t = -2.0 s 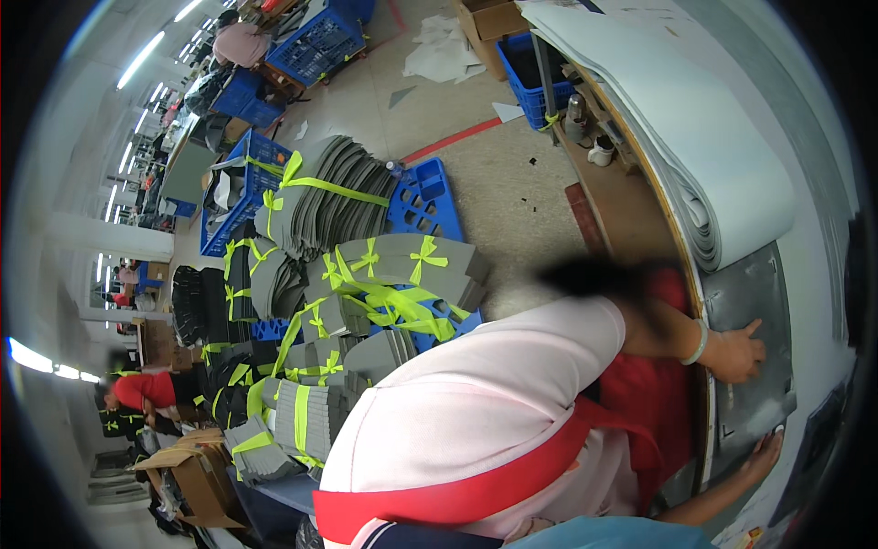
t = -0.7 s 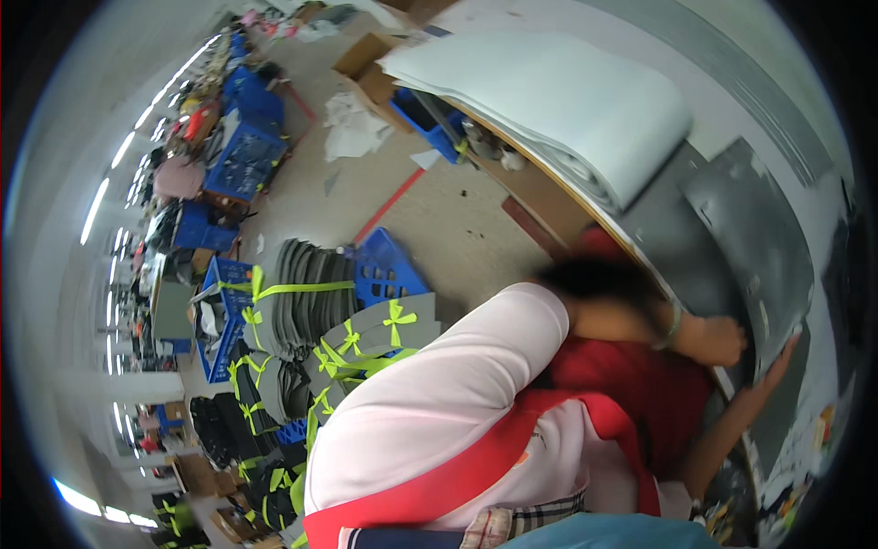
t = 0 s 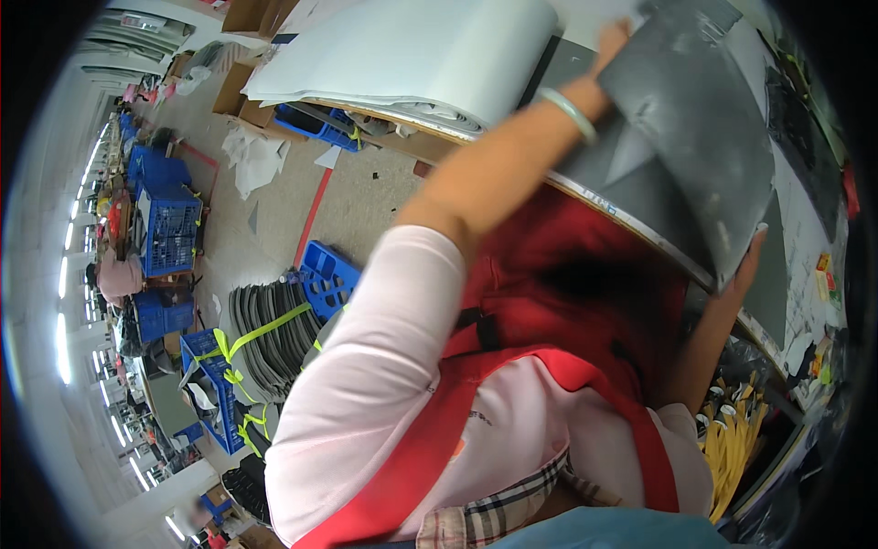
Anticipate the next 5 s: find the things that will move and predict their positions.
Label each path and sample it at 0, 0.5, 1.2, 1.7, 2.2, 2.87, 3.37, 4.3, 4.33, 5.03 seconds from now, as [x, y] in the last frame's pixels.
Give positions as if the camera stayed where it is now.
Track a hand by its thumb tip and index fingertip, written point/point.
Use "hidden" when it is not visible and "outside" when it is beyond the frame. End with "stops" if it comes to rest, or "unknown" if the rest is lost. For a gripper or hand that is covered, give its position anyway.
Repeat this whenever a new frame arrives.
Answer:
gray slotted marking template: [697, 130] [675, 148] [617, 139] [621, 167] [627, 179] [625, 180] [636, 182] [637, 184] [636, 184] [629, 179]
small white tailor's chalk: [761, 228] [761, 219] [717, 173] [721, 192] [717, 195] hidden hidden hidden hidden hidden
gray fabric panel with white backing: [624, 144] [431, 57] [408, 64] [424, 59] stops
left hand: [635, 20]/[618, 14] [306, 65]/[302, 81] [305, 64]/[273, 65] [554, 172]/[558, 152] [552, 172]/[547, 156] [552, 171]/[544, 156] stops
right hand: [758, 223]/[743, 203] [759, 221]/[744, 205] [724, 181]/[722, 178] [725, 191]/[725, 190] [724, 188]/[722, 193] [721, 187]/[719, 190] [715, 183]/[714, 188] [709, 185]/[709, 191] [709, 185]/[709, 191] [707, 193]/[706, 200]

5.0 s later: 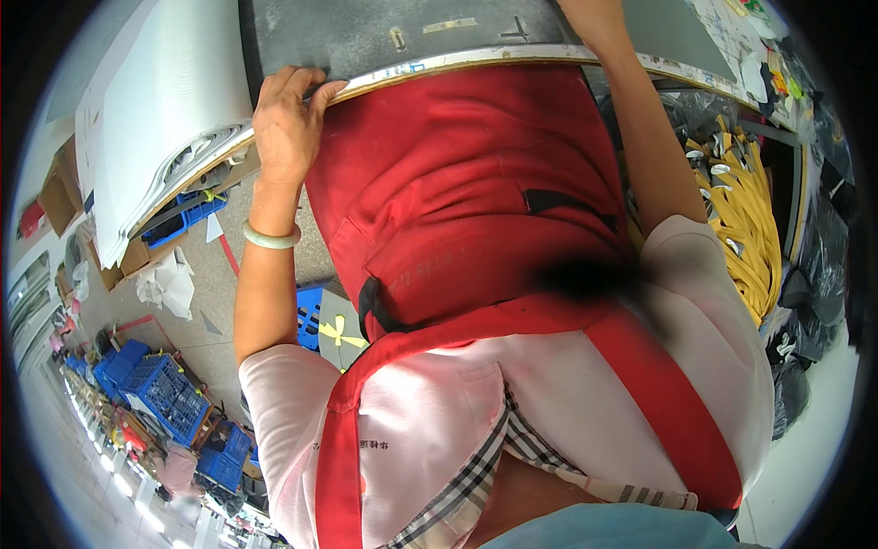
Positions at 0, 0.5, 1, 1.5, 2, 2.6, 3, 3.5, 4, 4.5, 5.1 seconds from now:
gray slotted marking template: [401, 21] [404, 20] [382, 3] stops
small white tailor's chalk: hidden outside outside [523, 30] [533, 22] outside outside outside outside outside [319, 8]
right hand: outside outside outside [528, 31]/[529, 25] [533, 16]/[539, 19] outside outside outside outside outside [312, 0]/outside

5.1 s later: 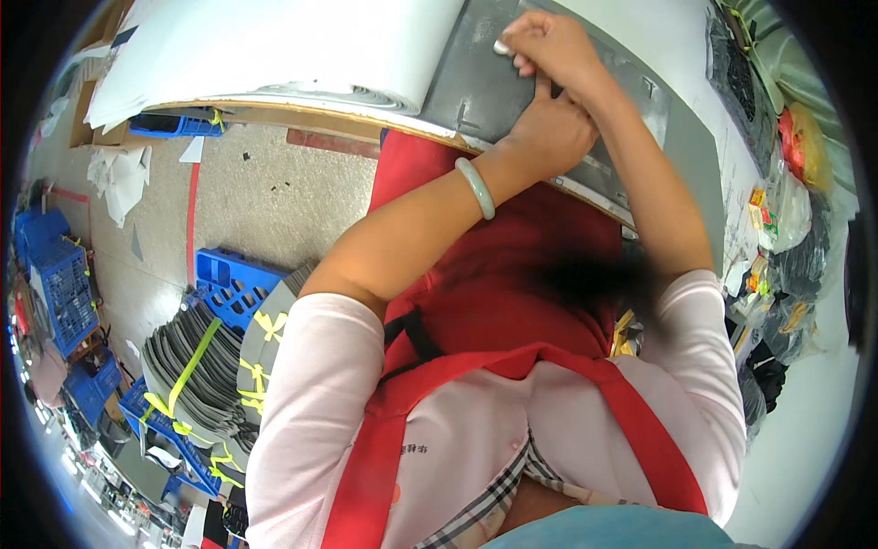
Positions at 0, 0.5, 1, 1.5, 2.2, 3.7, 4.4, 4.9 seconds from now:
gray slotted marking template: [549, 93] [549, 93] [549, 93] [549, 93] [580, 118] [577, 120] [585, 126] [576, 121]
small white tailor's chalk: [501, 47] [468, 101] [463, 109] [654, 104] hidden hidden hidden hidden
left hand: [589, 134]/[593, 112] [592, 143]/[602, 115] [591, 133]/[599, 107] [596, 126]/[598, 108] [570, 204]/[579, 194] [581, 167]/[575, 158] [598, 178]/[597, 174] [592, 176]/[585, 165]
right hand: [504, 37]/[509, 44] [464, 97]/[474, 96] [475, 109]/[483, 100] [643, 103]/[649, 101] [701, 123]/[695, 115] [694, 131]/[685, 115] [707, 148]/[690, 123] [692, 130]/[683, 112]

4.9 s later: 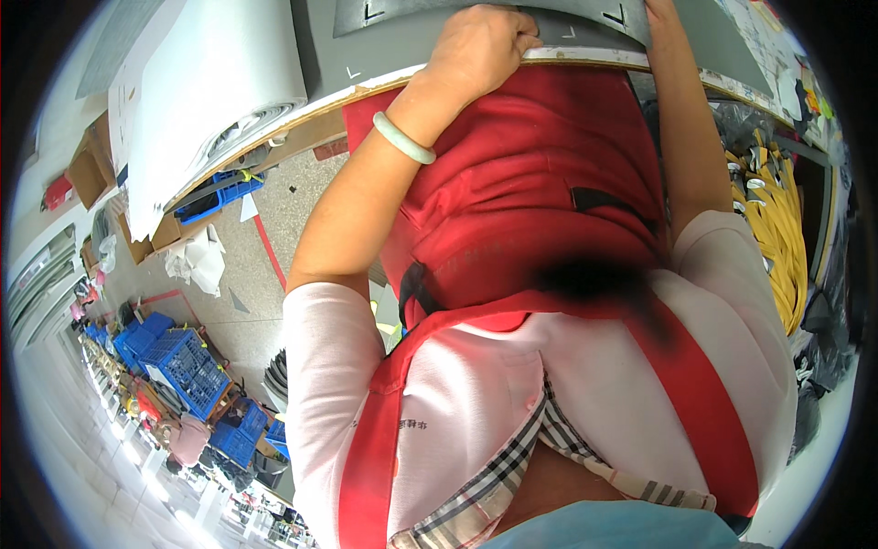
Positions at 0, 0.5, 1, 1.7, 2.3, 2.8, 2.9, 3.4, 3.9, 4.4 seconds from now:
gray slotted marking template: [494, 3] [497, 2] [494, 3] [493, 3] [498, 2] outside outside outside outside outside
gray fabric panel with white backing: [556, 32] [556, 32] [556, 32] [556, 32] [556, 32] [556, 32] [634, 38] [749, 17] [284, 11] [227, 76]
left hand: [532, 39]/[522, 34] [532, 44]/[524, 39] [530, 46]/[515, 47] [533, 43]/[523, 41] [531, 43]/[538, 36] [470, 50]/[492, 28] [586, 42]/[610, 30] outside [111, 76]/[120, 72] [156, 181]/[161, 188]

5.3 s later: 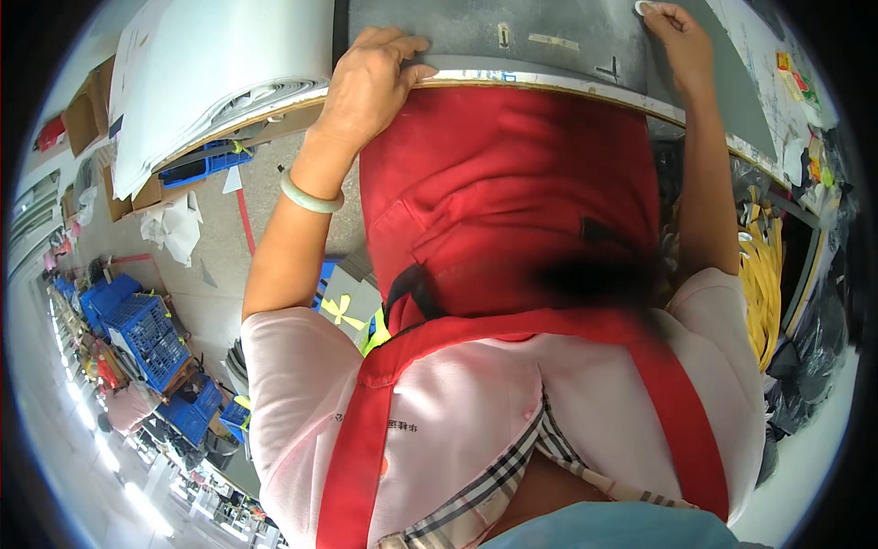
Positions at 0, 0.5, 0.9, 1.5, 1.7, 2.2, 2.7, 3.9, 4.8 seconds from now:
small white tailor's chalk: [641, 7] hidden hidden hidden hidden hidden hidden [603, 69] outside
left hand: [431, 72]/[420, 43] [424, 69]/[416, 53] [426, 68]/[419, 57] [423, 69]/[416, 54] [422, 70]/[415, 55] [421, 69]/[414, 54] [424, 69]/[417, 52] [524, 18]/outside [530, 27]/[539, 4]
right hand: [645, 12]/[645, 16] [640, 2]/[640, 7] [641, 0]/[642, 5] [632, 11]/[636, 18] [631, 16]/[637, 23] [636, 22]/[636, 28] [624, 26]/[629, 33] [606, 68]/[607, 61] outside

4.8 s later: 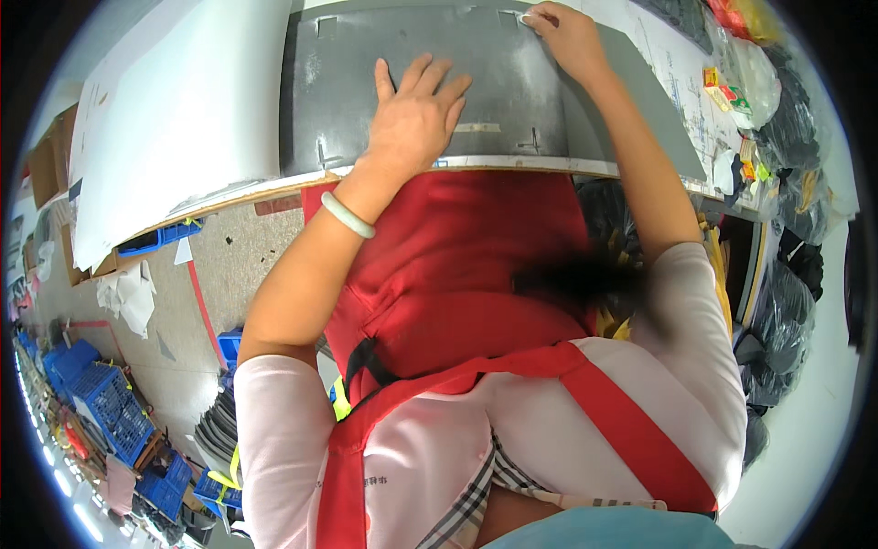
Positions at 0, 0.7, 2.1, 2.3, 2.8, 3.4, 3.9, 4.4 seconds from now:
small white tailor's chalk: [527, 18] [518, 7] [340, 15] [340, 19] outside [687, 118] hidden hidden
left hand: [457, 102]/[465, 78] [456, 103]/[462, 78] [474, 103]/[475, 77] [471, 106]/[472, 76] [460, 104]/[465, 79] [426, 106]/[436, 83] [410, 107]/[421, 83] [396, 109]/[407, 81]
right hand: [528, 20]/[537, 25] [517, 6]/[522, 14] [340, 6]/[348, 6] [341, 16]/[347, 12] [419, 4]/outside [684, 116]/[682, 114] [733, 150]/[733, 151] [743, 152]/[742, 157]

